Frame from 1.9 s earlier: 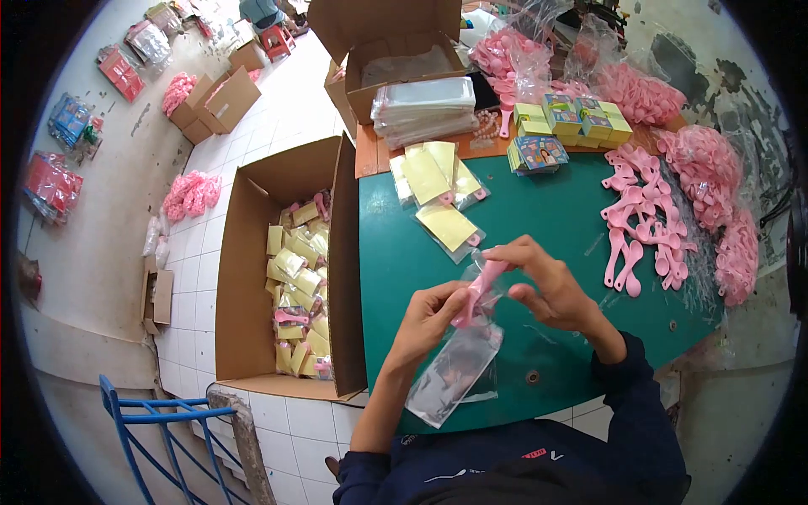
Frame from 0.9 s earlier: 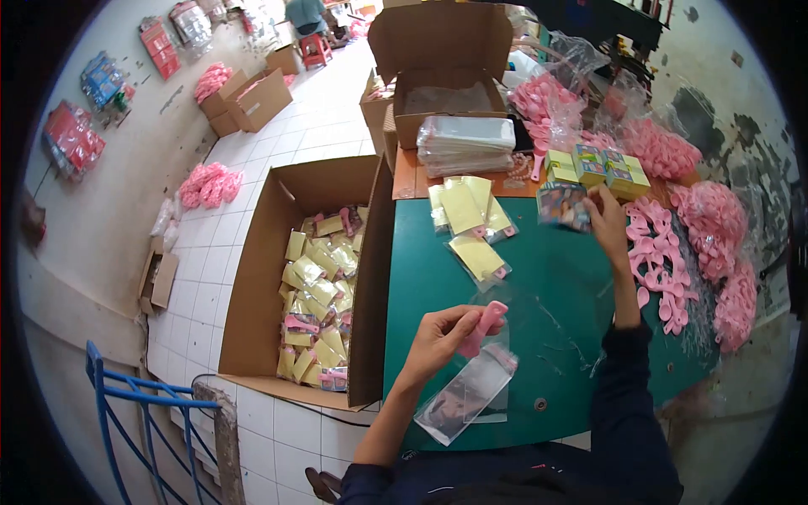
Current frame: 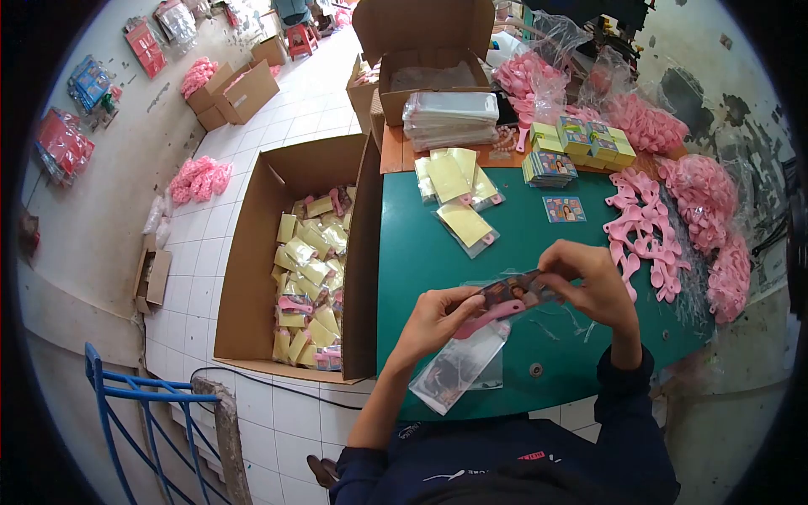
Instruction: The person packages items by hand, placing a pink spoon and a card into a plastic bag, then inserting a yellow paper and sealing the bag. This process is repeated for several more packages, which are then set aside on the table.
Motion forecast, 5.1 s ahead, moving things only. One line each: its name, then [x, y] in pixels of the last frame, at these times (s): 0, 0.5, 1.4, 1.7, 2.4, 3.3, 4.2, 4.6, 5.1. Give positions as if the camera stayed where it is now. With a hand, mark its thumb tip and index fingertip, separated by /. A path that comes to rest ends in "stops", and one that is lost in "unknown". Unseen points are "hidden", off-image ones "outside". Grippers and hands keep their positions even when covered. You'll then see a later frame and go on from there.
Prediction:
pink plastic spoon: [489, 318] [483, 312] [492, 316] [492, 318] [487, 324] [491, 347] [448, 209] stops
clear plastic bag: [492, 308] [495, 305] [476, 296] [477, 298] [476, 302] [469, 318] [429, 195] stops
picture card with yellow back: [515, 293] [490, 299] [474, 285] [475, 287] [476, 289] [468, 315] [428, 192] stops
pink plastic spoon: [616, 250] [616, 250] [616, 250] [616, 250] [616, 250] [616, 250] [616, 250] [597, 260] [533, 280]
left hand: [479, 298]/[487, 294] [466, 319]/[455, 271] [463, 353]/[449, 320] [466, 348]/[455, 318] [469, 345]/[475, 328] [466, 355]/[458, 352] [469, 309]/[454, 278] [446, 315]/[436, 293] [458, 312]/[448, 302]
right hand: [544, 279]/[546, 268] [519, 306]/[520, 293] [485, 362]/[484, 348] [479, 363]/[482, 352] [569, 307]/[573, 275] [496, 340]/[500, 337] [611, 270]/[623, 264] [609, 273]/[612, 269] [562, 273]/[564, 266]

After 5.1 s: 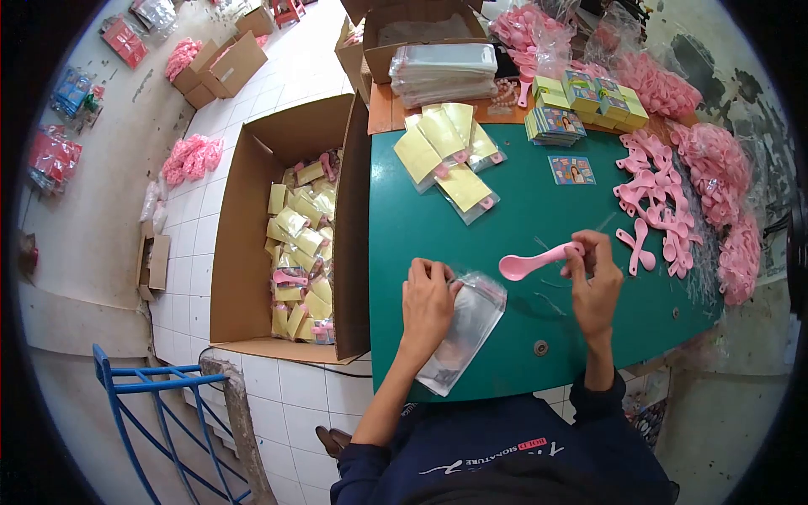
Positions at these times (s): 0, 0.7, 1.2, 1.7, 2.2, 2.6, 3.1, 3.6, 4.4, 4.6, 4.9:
picture card with yellow back: [572, 169] [572, 169] [572, 169] [569, 170] [562, 164] [531, 274] [528, 294] [506, 304] [490, 265] [457, 266] [456, 266]
picture card with yellow back: hidden hidden hidden hidden [577, 188] [569, 170] stops
pink plastic spoon: [539, 260] [512, 285] [472, 307] [462, 306] [453, 313] [471, 316] [486, 320] [492, 325] [502, 275] [492, 284] [479, 295]
clear plastic bag: [454, 283] [484, 289] [483, 287] [472, 281] [469, 286] [479, 302] [495, 308] [502, 310] [496, 268] [459, 275] [458, 277]
left hand: [456, 285]/[445, 274] [490, 309]/[475, 263] [472, 267]/[497, 279] [452, 265]/[480, 270] [452, 265]/[477, 273] [480, 273]/[492, 279] [496, 292]/[502, 287] [505, 297]/[503, 252] [460, 295]/[433, 253] [459, 320]/[437, 285] [458, 341]/[441, 304]
right hand: [572, 246]/[574, 239] [545, 255]/[548, 245] [548, 242]/[534, 239] [575, 168]/[586, 159] [576, 165]/[576, 155] [539, 265]/[525, 252] [539, 284]/[527, 274] [517, 295]/[521, 283] [523, 274]/[528, 267] [485, 334]/[479, 311] [480, 353]/[478, 337]

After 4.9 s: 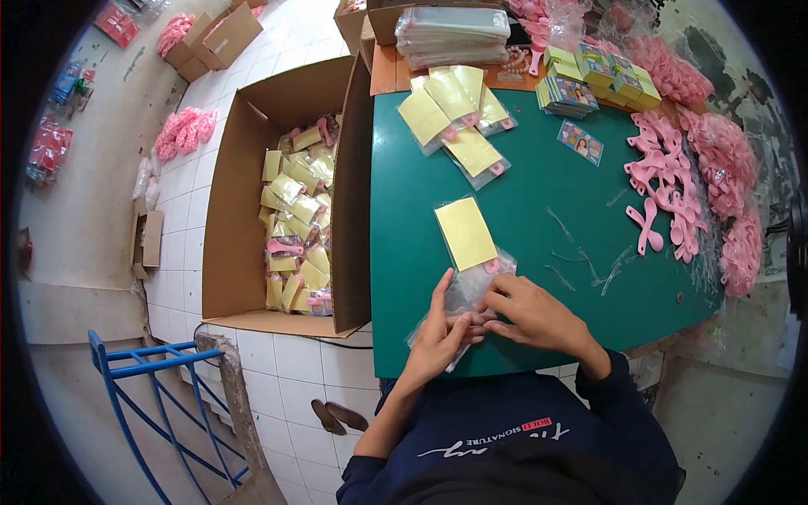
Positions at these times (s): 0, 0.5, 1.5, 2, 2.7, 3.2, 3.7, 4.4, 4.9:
picture card with yellow back: [466, 234] [466, 240] [463, 245] [473, 256] [467, 259] [466, 258] [446, 127] [424, 118] [424, 118]
pink plastic spoon: [491, 265] [491, 271] [481, 282] [495, 291] [491, 299] [489, 297] [469, 168] [452, 138] [452, 138]
clear plastic bag: [468, 245] [469, 250] [462, 255] [475, 271] [468, 264] [467, 263] [446, 134] [425, 123] [425, 123]
pink plastic spoon: [646, 225] [646, 225] [646, 225] [646, 225] [646, 225] [646, 225] [646, 225] [640, 210] [541, 255]
clear plastic bag: hidden hidden hidden hidden hidden hidden [478, 301] [484, 293] [476, 285]
left hand: [466, 314]/[448, 273] [464, 311]/[450, 273] [463, 299]/[472, 280] [456, 318]/[460, 294] [461, 306]/[454, 302] [458, 300]/[451, 280] [444, 174]/[428, 139] [478, 270]/[472, 245] [465, 263]/[467, 251]
right hand: [490, 327]/[488, 310] [486, 334]/[484, 317] [683, 194]/[682, 182] [504, 303]/[504, 292] [497, 286]/[502, 285] [497, 285]/[495, 269] [697, 223]/[682, 215] [643, 228]/[647, 216] [555, 247]/[560, 238]

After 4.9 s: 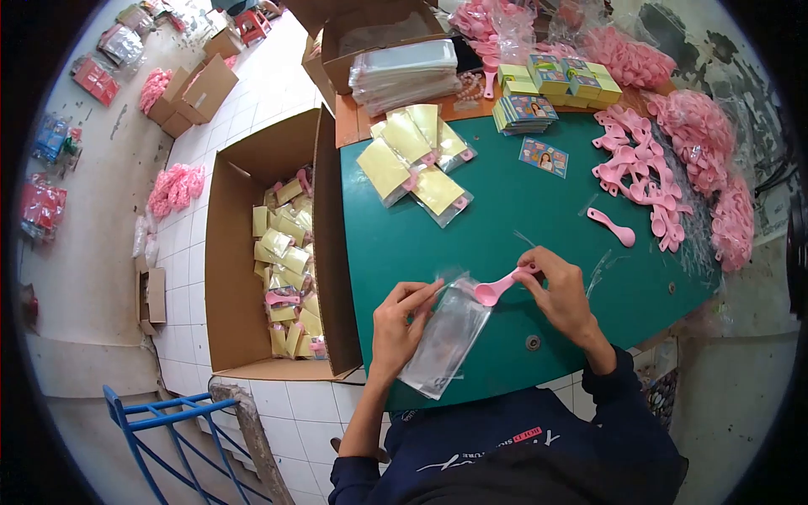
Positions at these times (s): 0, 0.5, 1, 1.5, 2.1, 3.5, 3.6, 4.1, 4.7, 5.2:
picture card with yellow back: [544, 157] [544, 157] [544, 157] [544, 157] [541, 156] [506, 300] [507, 301] [509, 302] [502, 296] [502, 301]
pink plastic spoon: [504, 284] [487, 280] [486, 277] [463, 272] [469, 330] [458, 347] [459, 348] [469, 336] [473, 325] [475, 323]
clear plastic bag: [442, 322] [447, 320] [448, 311] [458, 287] [455, 313] [455, 342] [456, 343] [464, 326] [467, 317] [472, 316]
left hand: [436, 300]/[436, 289] [428, 310]/[421, 302] [457, 300]/[451, 271] [450, 271]/[471, 273] [428, 302]/[466, 289] [475, 317]/[468, 319] [474, 323]/[466, 320] [466, 307]/[468, 309] [463, 294]/[468, 295] [468, 295]/[473, 293]
right hand: [519, 272]/[523, 263] [509, 270]/[508, 260] [506, 259]/[522, 238] [496, 282]/[480, 251] [549, 166]/[549, 147] [526, 284]/[502, 272] [526, 283]/[502, 271] [531, 293]/[514, 273] [534, 285]/[519, 264] [534, 294]/[518, 273]

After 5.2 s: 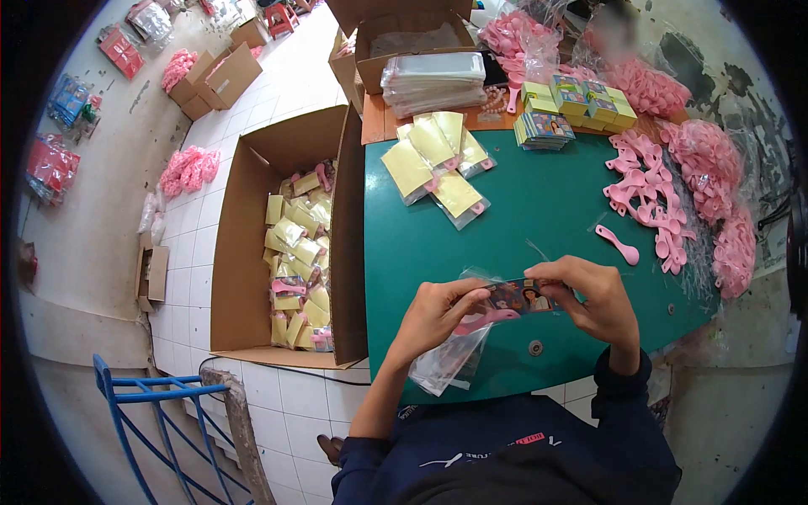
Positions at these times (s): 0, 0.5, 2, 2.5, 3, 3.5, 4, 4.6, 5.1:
picture card with yellow back: [515, 298] [501, 309] [467, 272] [465, 277] [462, 276] [470, 283] [464, 291] [460, 293] [433, 189]
pink plastic spoon: [487, 318] [494, 318] [482, 308] [482, 311] [471, 314] [488, 317] [485, 327] [481, 330] [450, 220]
clear plastic bag: [487, 308] [496, 311] [468, 283] [467, 286] [463, 288] [471, 298] [465, 296] [461, 297] [434, 195]
pink plastic spoon: [619, 245] [619, 245] [619, 245] [619, 245] [619, 245] [619, 245] [619, 245] [619, 245] [605, 233]
left hand: [482, 291]/[486, 291] [503, 306]/[474, 242] [456, 336]/[442, 299] [451, 328]/[443, 302] [454, 329]/[459, 301] [453, 349]/[464, 325] [463, 333]/[458, 331] [455, 330]/[449, 313] [468, 294]/[458, 278]
right hand: [546, 292]/[533, 270] [509, 313]/[514, 300] [474, 349]/[474, 330] [471, 345]/[470, 336] [628, 243]/[625, 229] [495, 331]/[498, 319] [490, 321]/[492, 319] [489, 318]/[484, 297] [610, 240]/[608, 223]

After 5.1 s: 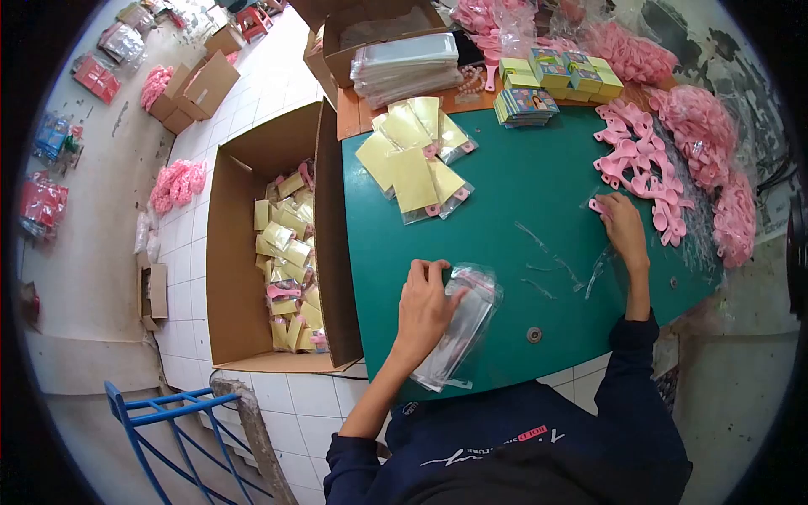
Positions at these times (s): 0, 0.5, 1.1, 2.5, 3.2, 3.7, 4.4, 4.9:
pink plastic spoon: [598, 208] [534, 227] [513, 266] [465, 286] [432, 340] [438, 339] [469, 352] [458, 327]
clear plastic bag: [457, 322] [446, 317] [460, 299] [454, 285] [436, 313] [443, 321] [476, 336] [475, 312]
picture card with yellow back: hidden hidden [530, 100] [528, 102] [503, 275] [483, 297] [485, 332] [469, 308]
left hand: [458, 285]/[446, 270] [455, 272]/[448, 262] [474, 294]/[475, 266] [419, 280]/[457, 277] [427, 287]/[451, 293] [436, 291]/[453, 291] [479, 317]/[475, 261] [437, 324]/[409, 265]
right hand: [605, 216]/[601, 198] [534, 207]/[530, 195] [549, 233]/[536, 246] [542, 94]/[553, 94] [519, 244]/[519, 237] [518, 274]/[507, 265] [502, 327]/[495, 312] [500, 314]/[521, 312]

